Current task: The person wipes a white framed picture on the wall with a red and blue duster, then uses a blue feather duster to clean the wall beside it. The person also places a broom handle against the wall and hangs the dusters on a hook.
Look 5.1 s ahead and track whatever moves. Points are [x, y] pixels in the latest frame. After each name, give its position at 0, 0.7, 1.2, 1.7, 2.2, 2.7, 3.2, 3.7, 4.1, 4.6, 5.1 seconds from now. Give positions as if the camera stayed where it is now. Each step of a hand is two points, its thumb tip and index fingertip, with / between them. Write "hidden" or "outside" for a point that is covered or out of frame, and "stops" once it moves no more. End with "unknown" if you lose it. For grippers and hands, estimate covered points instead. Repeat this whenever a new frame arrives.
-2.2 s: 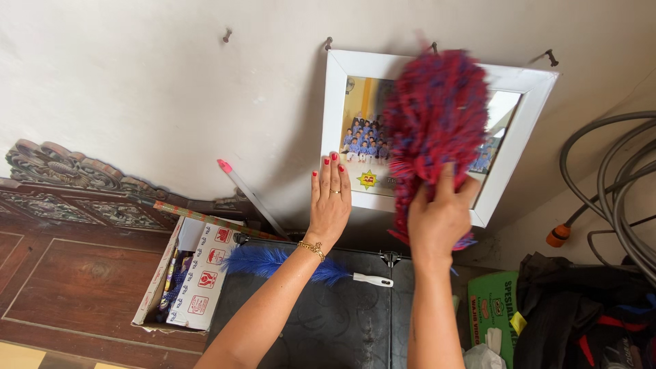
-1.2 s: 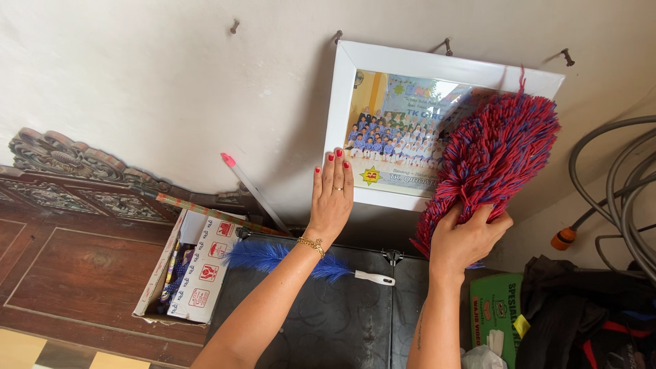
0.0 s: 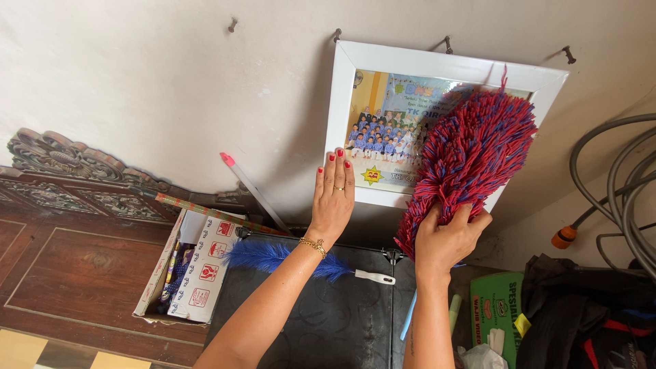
red and blue yarn duster: [468, 166] [462, 162] [424, 144] [384, 136] [513, 134] [543, 158] [541, 179] [552, 188] [554, 187] [557, 190] [550, 192]
right hand: [438, 206]/[459, 203] [431, 201]/[455, 196] [406, 187]/[430, 175] [386, 180]/[405, 154] [486, 172]/[512, 168] [509, 196]/[529, 189] [504, 206]/[521, 200] [505, 218]/[522, 205] [511, 214]/[526, 205] stops

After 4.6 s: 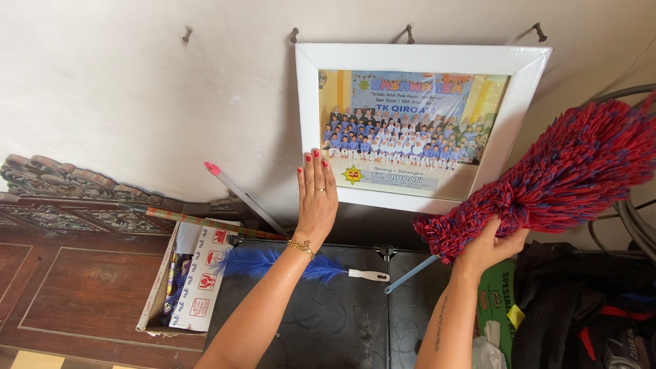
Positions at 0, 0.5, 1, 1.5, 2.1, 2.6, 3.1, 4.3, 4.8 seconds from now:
red and blue yarn duster: [543, 178] [535, 181] [522, 172] [523, 173] [517, 172] [517, 174] [511, 172] [433, 147] [493, 154]
right hand: [498, 211]/[513, 199] [494, 207]/[514, 196] [482, 207]/[509, 200] [484, 207]/[508, 199] [481, 206]/[498, 198] [480, 208]/[498, 199] [477, 207]/[494, 197] [421, 191]/[440, 176] [462, 189]/[482, 187]

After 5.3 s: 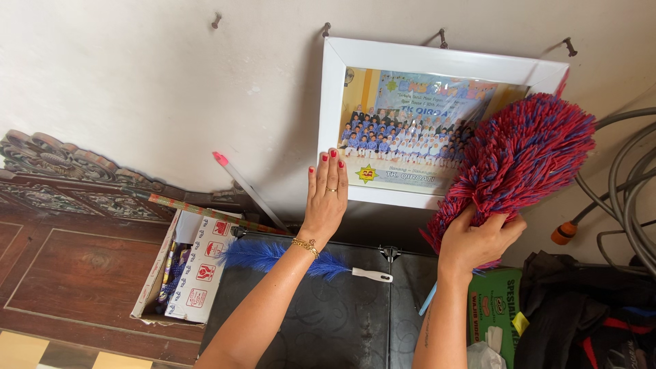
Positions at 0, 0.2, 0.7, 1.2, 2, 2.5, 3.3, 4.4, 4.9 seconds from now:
red and blue yarn duster: [511, 169] [512, 170] [511, 172] [513, 169] [525, 162] [524, 162] [524, 162] [521, 168] [529, 171]
right hand: [475, 203]/[500, 199] [475, 204]/[499, 203] [474, 205]/[496, 204] [477, 200]/[499, 199] [488, 202]/[512, 190] [484, 203]/[507, 193] [481, 207]/[503, 201] [481, 210]/[505, 201] [488, 216]/[512, 205]

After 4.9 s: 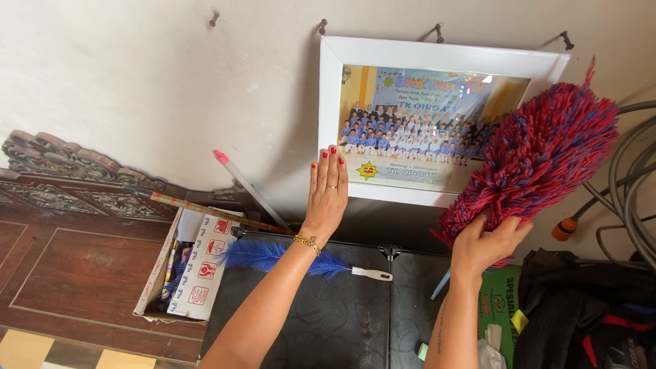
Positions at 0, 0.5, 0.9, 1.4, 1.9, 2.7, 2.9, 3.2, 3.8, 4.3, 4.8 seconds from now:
red and blue yarn duster: [528, 166] [461, 160] [425, 162] [377, 161] [385, 156] [373, 156] [373, 157] [371, 157] [369, 162] [373, 162] [400, 154]
left hand: [338, 184]/[340, 158] [337, 185]/[340, 159] [337, 186]/[339, 158] [344, 187]/[341, 167] [340, 186]/[336, 173] [344, 189]/[348, 171] [344, 188]/[348, 169] [345, 187]/[348, 168] [347, 184]/[346, 159] [344, 187]/[347, 165] [339, 183]/[338, 159]
right hand: [488, 212]/[511, 201] [439, 208]/[463, 192] [414, 209]/[434, 187] [383, 203]/[390, 171] [386, 200]/[396, 169] [373, 198]/[382, 169] [374, 198]/[383, 170] [371, 198]/[380, 171] [366, 195]/[359, 169] [374, 192]/[363, 163] [398, 189]/[394, 153]

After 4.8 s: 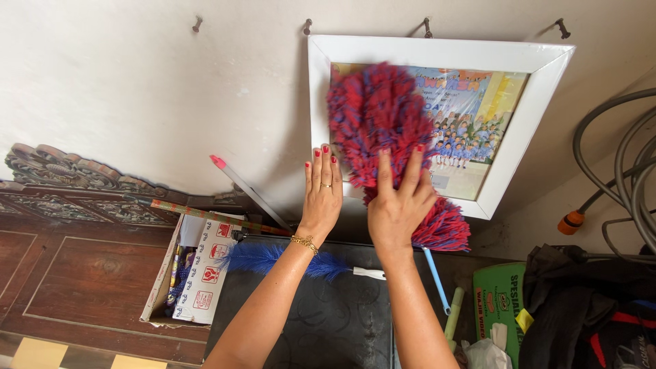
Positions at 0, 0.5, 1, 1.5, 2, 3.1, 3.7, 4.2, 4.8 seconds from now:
red and blue yarn duster: [390, 152] [481, 148] [369, 192] [348, 224] [316, 302] stops
white framed group photo: [426, 126] [423, 125] [422, 117] [411, 109] [413, 113] [418, 115] [426, 108] [431, 98] [432, 100]
left hand: [335, 181]/[333, 157] [330, 183]/[331, 157] [344, 183]/[334, 154] [322, 173]/[325, 145] [318, 174]/[324, 151] [351, 170]/[344, 133] [388, 86]/[373, 17] [391, 72]/[374, 29] [386, 74]/[375, 26]
right hand: [393, 186]/[387, 150] [454, 197]/[483, 157] [369, 221]/[361, 193] [350, 231]/[351, 204] [314, 296]/[304, 279] [472, 157]/[503, 141] [473, 148]/[507, 135] [474, 141]/[508, 121] [472, 117]/[518, 90]

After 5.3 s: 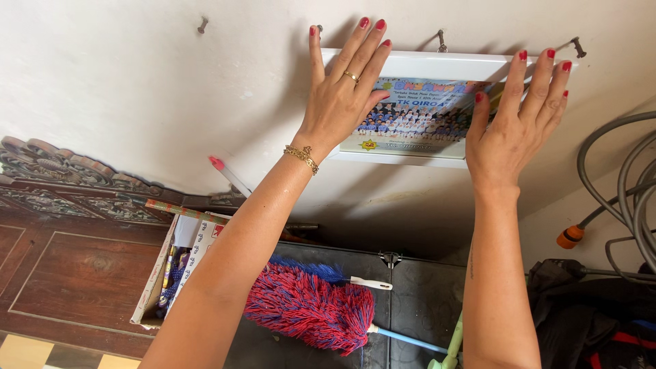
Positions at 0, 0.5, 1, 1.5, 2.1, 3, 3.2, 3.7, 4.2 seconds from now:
blue feather duster with white handle: [305, 270] [305, 270] [305, 270] [305, 270] [305, 270] [305, 270] [305, 270] [303, 271] [295, 245]
left hand: [389, 95]/[390, 44] [379, 86]/[387, 39] [367, 93]/[377, 45] [350, 213]/[338, 178] [332, 263]/[318, 239] [333, 270]/[332, 247] [332, 265]/[329, 245] [322, 255]/[315, 239] [317, 243]/[308, 241]
right hand: [487, 108]/[519, 62] [481, 114]/[512, 67] [473, 117]/[511, 69] [414, 170]/[446, 138] [334, 270]/[339, 248] [332, 286]/[339, 252] [330, 288]/[338, 253] [365, 275]/[367, 257] [356, 239]/[360, 223]

